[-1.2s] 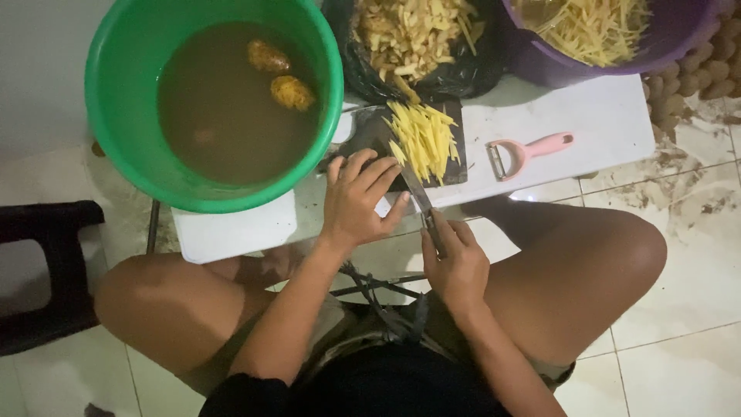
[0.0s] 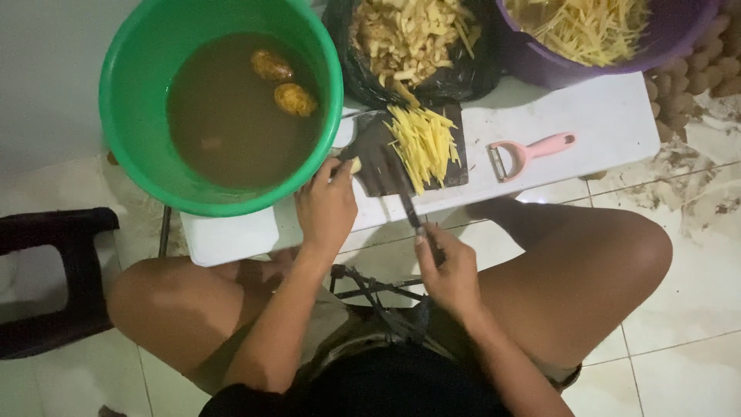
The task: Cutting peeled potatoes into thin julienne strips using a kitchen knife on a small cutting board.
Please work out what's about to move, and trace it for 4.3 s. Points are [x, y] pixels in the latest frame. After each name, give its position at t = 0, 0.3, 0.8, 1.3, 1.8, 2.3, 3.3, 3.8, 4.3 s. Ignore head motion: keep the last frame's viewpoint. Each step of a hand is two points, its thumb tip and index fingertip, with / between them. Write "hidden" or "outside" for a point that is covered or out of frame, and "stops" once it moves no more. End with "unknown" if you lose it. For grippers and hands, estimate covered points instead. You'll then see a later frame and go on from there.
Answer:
small peeled potato piece: [354, 166] [356, 165] [357, 161] [379, 166] hidden hidden hidden [373, 169] [370, 173]
left hand: [345, 179]/[350, 165] [351, 173]/[358, 161] [354, 175]/[362, 170] [378, 175]/[378, 171] [379, 172]/[378, 172] [378, 172]/[379, 168] [373, 174]/[374, 170] stops

